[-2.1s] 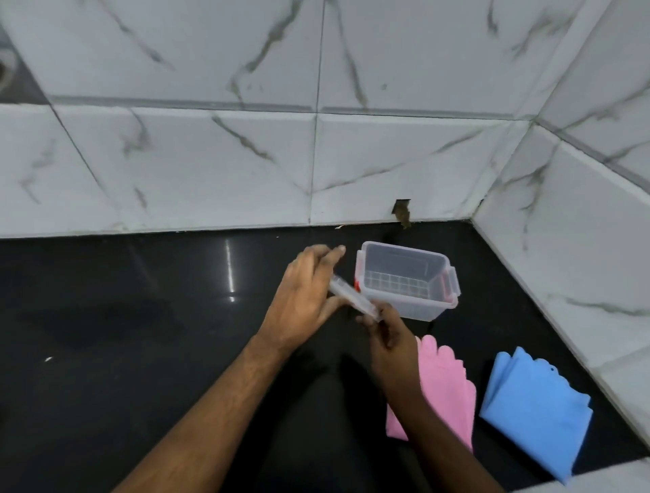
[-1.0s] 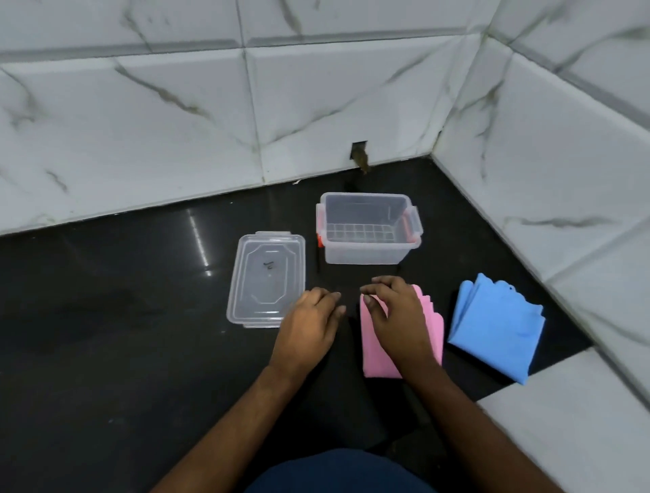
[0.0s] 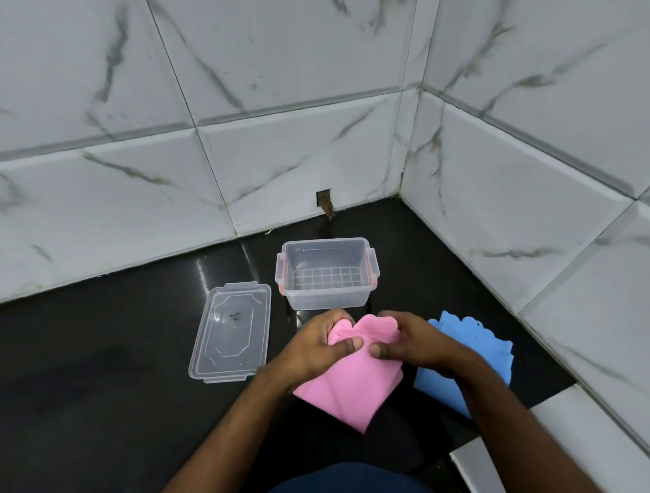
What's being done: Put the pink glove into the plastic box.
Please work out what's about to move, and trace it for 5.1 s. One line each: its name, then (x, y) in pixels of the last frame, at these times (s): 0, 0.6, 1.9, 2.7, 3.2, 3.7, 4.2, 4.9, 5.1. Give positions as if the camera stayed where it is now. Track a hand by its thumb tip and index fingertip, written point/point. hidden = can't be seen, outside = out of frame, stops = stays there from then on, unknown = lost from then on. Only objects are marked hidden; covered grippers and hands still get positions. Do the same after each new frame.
pink rubber glove: (355, 374) (314, 329) (323, 246) (323, 267) (323, 283) (320, 285) (317, 289) (315, 292) (317, 294)
left hand: (361, 340)/(350, 335) (339, 293)/(326, 287) (302, 245)/(290, 233) (300, 259)/(286, 248) (300, 276)/(290, 260) (303, 268)/(302, 250) (297, 297)/(298, 266) (295, 304)/(297, 266) (295, 307)/(295, 271)
right hand: (365, 350)/(365, 331) (321, 321)/(326, 282) (349, 229)/(354, 227) (343, 245)/(357, 256) (340, 262)/(353, 262) (328, 262)/(327, 245) (322, 296)/(315, 259) (325, 304)/(310, 263) (327, 306)/(309, 269)

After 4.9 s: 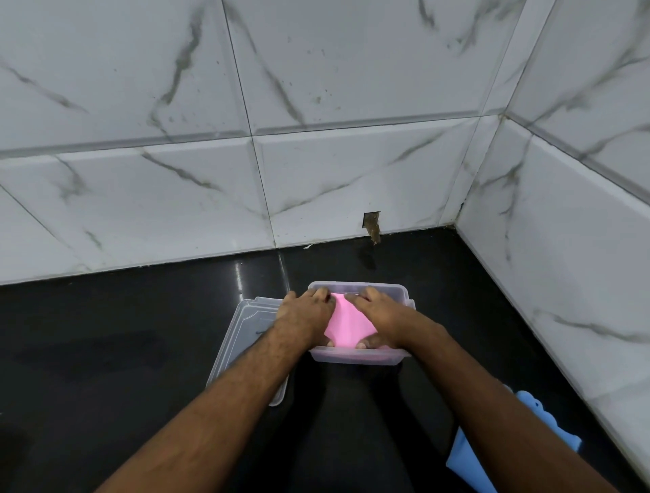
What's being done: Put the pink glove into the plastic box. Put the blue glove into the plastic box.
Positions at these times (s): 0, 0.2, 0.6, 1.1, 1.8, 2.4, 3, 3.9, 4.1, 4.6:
pink rubber glove: (347, 322) (348, 324) (347, 330) (381, 351) (376, 328) stops
blue rubber glove: (482, 452) (482, 452) (482, 452) (482, 452) (482, 452) (484, 454) (413, 390) (356, 309) (357, 310) (359, 316)
left hand: (325, 336)/(333, 293) (325, 339)/(330, 298) (325, 338)/(329, 297) (362, 332)/(358, 290) (505, 394)/(498, 339) (506, 419)/(490, 414) (439, 331)/(429, 331) (338, 296)/(329, 267) (342, 292)/(332, 265) (342, 311)/(329, 274)
right hand: (357, 342)/(347, 292) (359, 345)/(345, 298) (361, 348)/(345, 298) (367, 325)/(367, 290) (504, 389)/(514, 348) (501, 437)/(494, 390) (430, 355)/(407, 325) (387, 283)/(394, 259) (391, 287)/(397, 252) (380, 288)/(386, 268)

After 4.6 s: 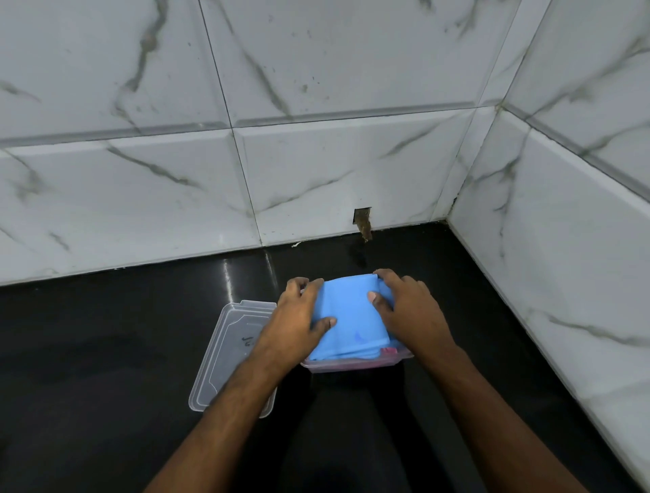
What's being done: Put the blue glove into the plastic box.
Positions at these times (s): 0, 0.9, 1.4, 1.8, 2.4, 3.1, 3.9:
blue rubber glove: (350, 317) (344, 324) (347, 327) (348, 327) (349, 335) (345, 335) (339, 337)
left hand: (333, 317)/(319, 277) (337, 335)/(323, 284) (333, 356)/(326, 287) (327, 348)/(327, 291) (326, 357)/(324, 303) (324, 354)/(324, 298) (325, 350)/(304, 304)
right hand: (373, 291)/(378, 269) (354, 314)/(349, 273) (369, 351)/(352, 293) (370, 347)/(351, 293) (374, 353)/(356, 299) (362, 355)/(351, 305) (347, 343)/(354, 302)

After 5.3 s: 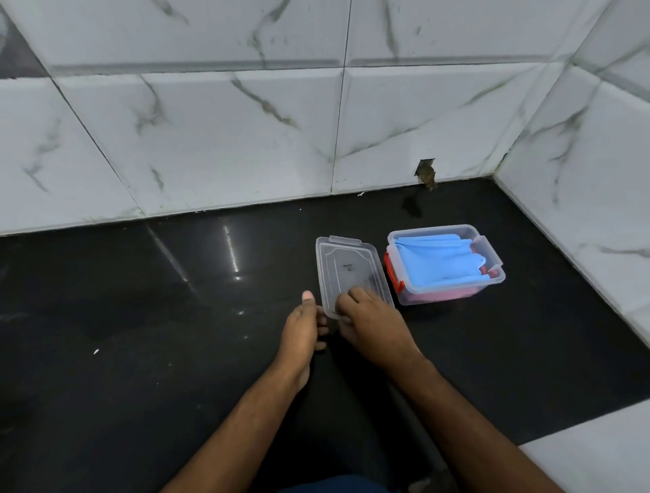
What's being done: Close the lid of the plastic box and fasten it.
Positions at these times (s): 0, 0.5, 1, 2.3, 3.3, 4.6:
clear plastic lid: (352, 276) (371, 276) (438, 261) (426, 261) (428, 262) (437, 258)
left hand: (309, 292)/(330, 311) (334, 254)/(340, 256) (403, 237)/(403, 250) (408, 246)/(399, 254) (405, 245)/(382, 252) (420, 248)/(395, 231)
right hand: (337, 317)/(337, 309) (419, 252)/(425, 242) (501, 229)/(507, 215) (484, 234)/(477, 227) (482, 232)/(472, 252) (498, 233)/(491, 223)

